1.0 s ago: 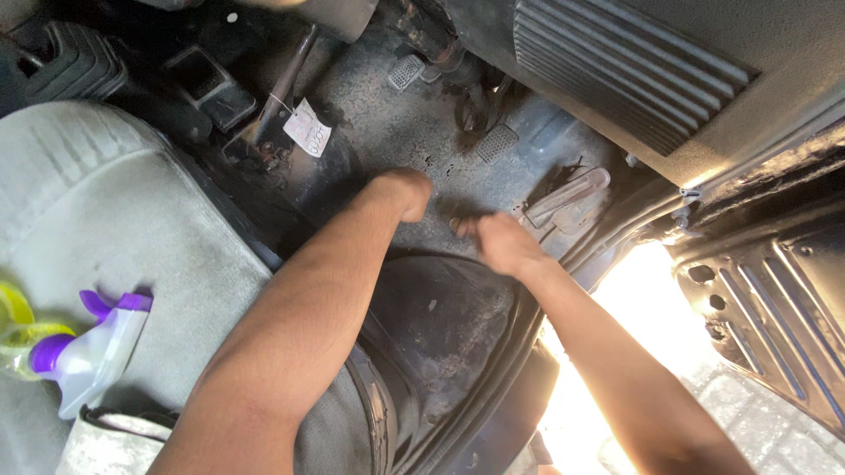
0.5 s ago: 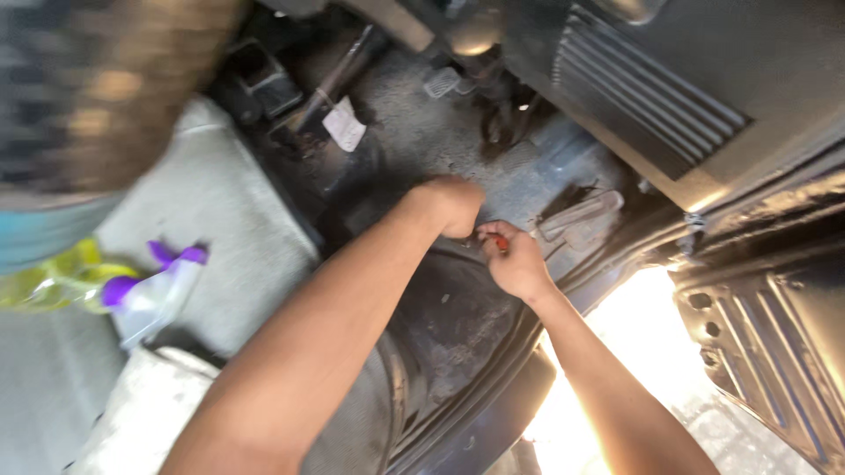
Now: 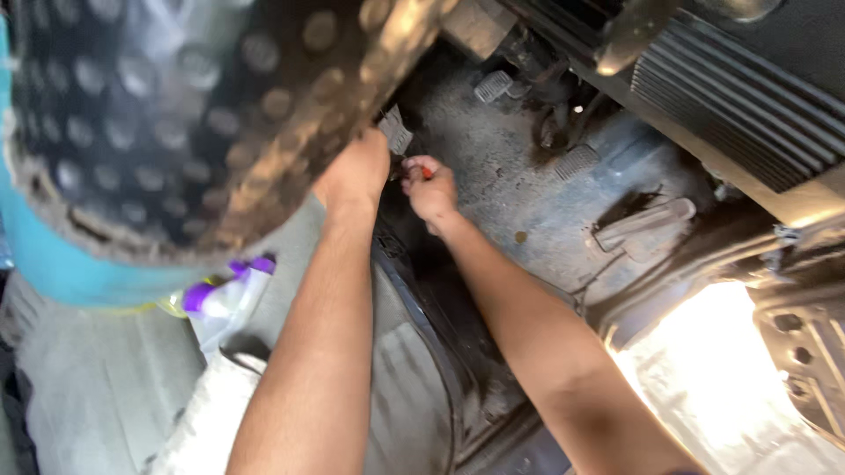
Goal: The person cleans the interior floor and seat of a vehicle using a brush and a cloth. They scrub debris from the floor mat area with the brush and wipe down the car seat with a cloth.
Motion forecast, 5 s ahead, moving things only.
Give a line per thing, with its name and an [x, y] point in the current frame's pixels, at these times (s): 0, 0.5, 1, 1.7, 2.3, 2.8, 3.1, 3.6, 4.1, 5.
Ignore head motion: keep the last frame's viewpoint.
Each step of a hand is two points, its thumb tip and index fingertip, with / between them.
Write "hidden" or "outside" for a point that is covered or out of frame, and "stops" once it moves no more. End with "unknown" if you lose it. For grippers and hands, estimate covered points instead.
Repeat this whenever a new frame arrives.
paintbrush with red-tipped handle: [412, 173] [407, 170] [425, 211] [435, 225] [473, 239] [523, 228] [545, 231] [545, 254] [522, 253] [553, 254]
left hand: [364, 116]/[357, 120] [354, 107]/[347, 86] [373, 117]/[366, 79] [434, 219]/[429, 187] [426, 219]/[417, 184] [426, 218]/[416, 185] [430, 214]/[417, 183] [435, 217]/[416, 187] [434, 219]/[416, 195] [412, 217]/[412, 200]
right hand: [413, 166]/[404, 166] [405, 168]/[398, 165] [429, 209]/[423, 207] [438, 226]/[435, 225] [468, 229]/[472, 240] [527, 218]/[525, 223] [563, 228]/[552, 225] [541, 258]/[547, 261] [549, 256]/[528, 246] [571, 269]/[562, 248]

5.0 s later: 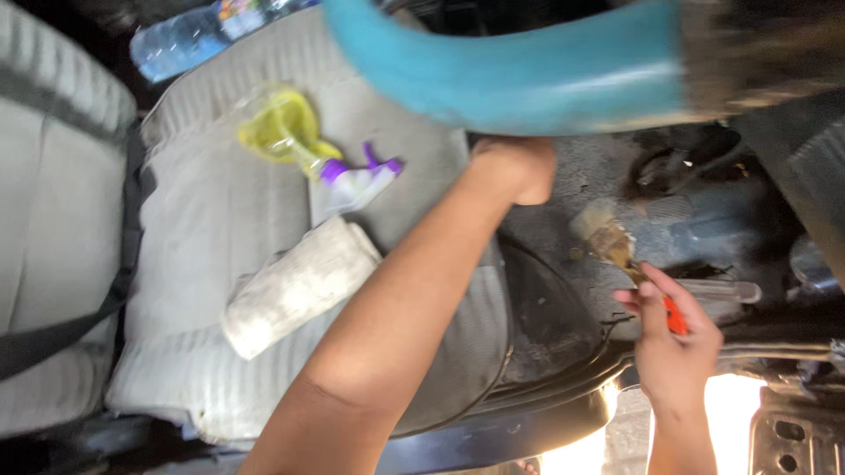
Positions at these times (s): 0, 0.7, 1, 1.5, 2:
paintbrush with red-tipped handle: [634, 270] [454, 225] [361, 153] [369, 155] [338, 108]
folded off-white cloth: [298, 286] [279, 239] [137, 129] [157, 142] [161, 143]
yellow spray bottle with purple and white trigger: [306, 148] [306, 148] [306, 148] [298, 141] [273, 124]
left hand: [527, 186]/[529, 172] [275, 249]/[262, 215] [123, 102]/[129, 104] [138, 117]/[153, 123] [142, 117]/[152, 127]
right hand: [645, 289]/[643, 269] [417, 226]/[388, 197] [289, 185]/[310, 125] [296, 184]/[314, 152] [258, 150]/[286, 161]

